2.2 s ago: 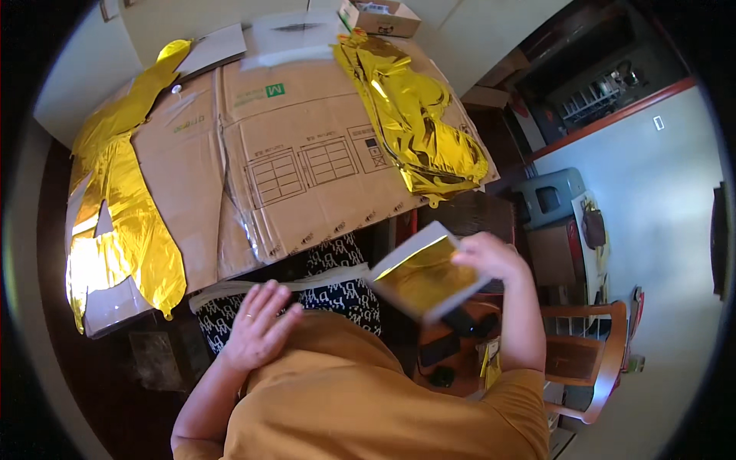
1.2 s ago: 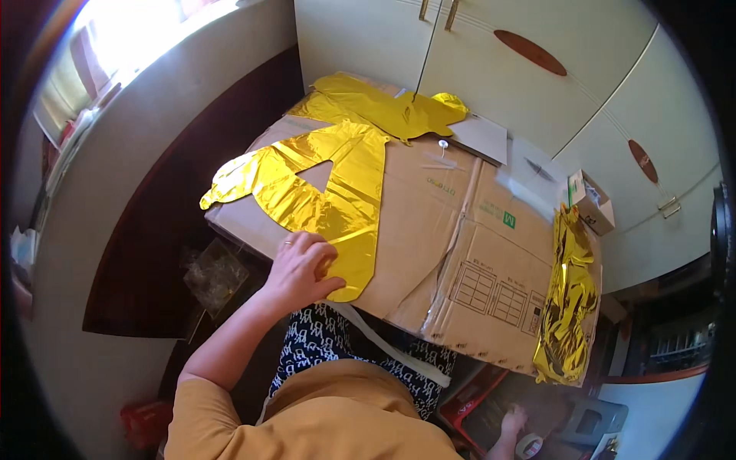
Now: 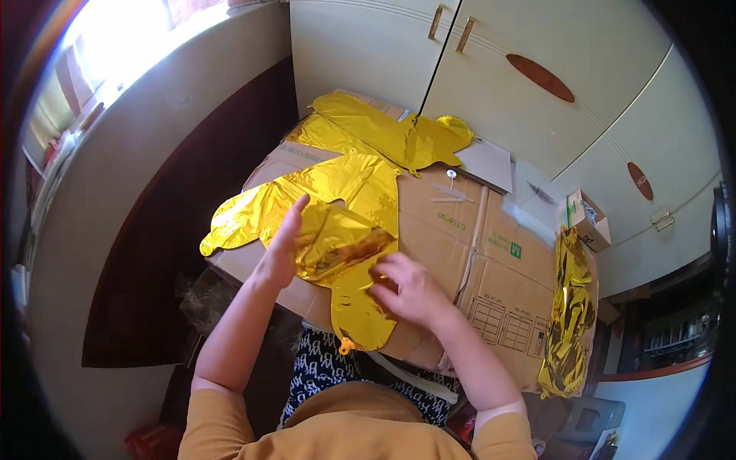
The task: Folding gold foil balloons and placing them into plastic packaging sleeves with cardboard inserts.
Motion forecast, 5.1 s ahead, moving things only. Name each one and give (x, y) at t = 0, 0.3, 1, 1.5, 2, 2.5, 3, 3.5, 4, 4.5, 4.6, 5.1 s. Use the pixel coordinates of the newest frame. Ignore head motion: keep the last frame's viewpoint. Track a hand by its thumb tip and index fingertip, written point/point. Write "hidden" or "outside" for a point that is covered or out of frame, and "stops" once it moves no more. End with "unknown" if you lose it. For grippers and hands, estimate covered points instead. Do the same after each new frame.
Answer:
gold foil letter A balloon: (343, 230) (363, 229) (331, 177) (311, 152) (228, 171) (164, 212) (469, 297) (510, 296) (411, 277) stops
long gold foil balloon: (570, 316) (570, 316) (570, 316) (570, 316) (570, 316) (570, 316) (570, 316) (570, 316) (566, 317) (566, 314) (566, 310) (634, 394)
left hand: (302, 207)/(311, 200) (346, 330)/(340, 240) (267, 171)/(278, 168) (269, 160)/(271, 164) (159, 178)/(161, 174) (165, 236)/(160, 218) (457, 368)/(476, 335) (447, 275)/(460, 240) (440, 268)/(456, 237) (518, 297)/(529, 280) (540, 310)/(550, 292) (533, 347)/(547, 312)
right hand: (377, 291)/(377, 273) (370, 268)/(373, 240) (362, 266)/(375, 237) (361, 220)/(379, 187) (367, 221)/(387, 186) (378, 215)/(398, 182) (512, 334)/(510, 319) (521, 354)/(527, 340) (567, 306)/(574, 307) (586, 301)/(584, 301) (594, 302)/(591, 301) (647, 412)/(650, 403)

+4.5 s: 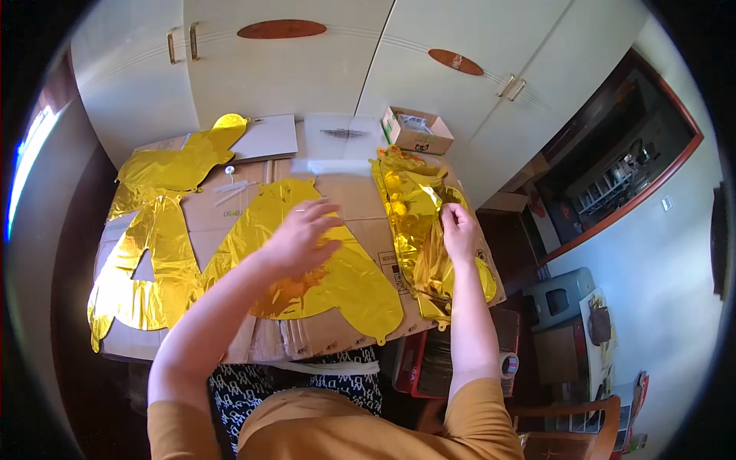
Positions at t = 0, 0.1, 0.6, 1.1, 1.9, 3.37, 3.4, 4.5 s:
gold foil letter A balloon: (287, 213) (287, 213) (287, 213) (287, 213) (287, 213) (287, 213) (287, 213) (218, 306)
long gold foil balloon: (428, 230) (422, 227) (568, 268) (490, 164) (291, 253) (283, 259) (287, 265) (298, 273)
left hand: (336, 247)/(340, 222) (377, 245)/(381, 220) (405, 282)/(403, 239) (405, 279)/(399, 239) (235, 401)/(234, 398) (216, 395)/(217, 392) (212, 391)/(213, 387) (229, 415)/(224, 401)
right hand: (441, 206)/(440, 207) (449, 203)/(446, 203) (600, 279)/(597, 268) (488, 110)/(480, 115) (301, 224)/(309, 216) (313, 258)/(327, 227) (315, 265)/(327, 232) (331, 311)/(323, 270)

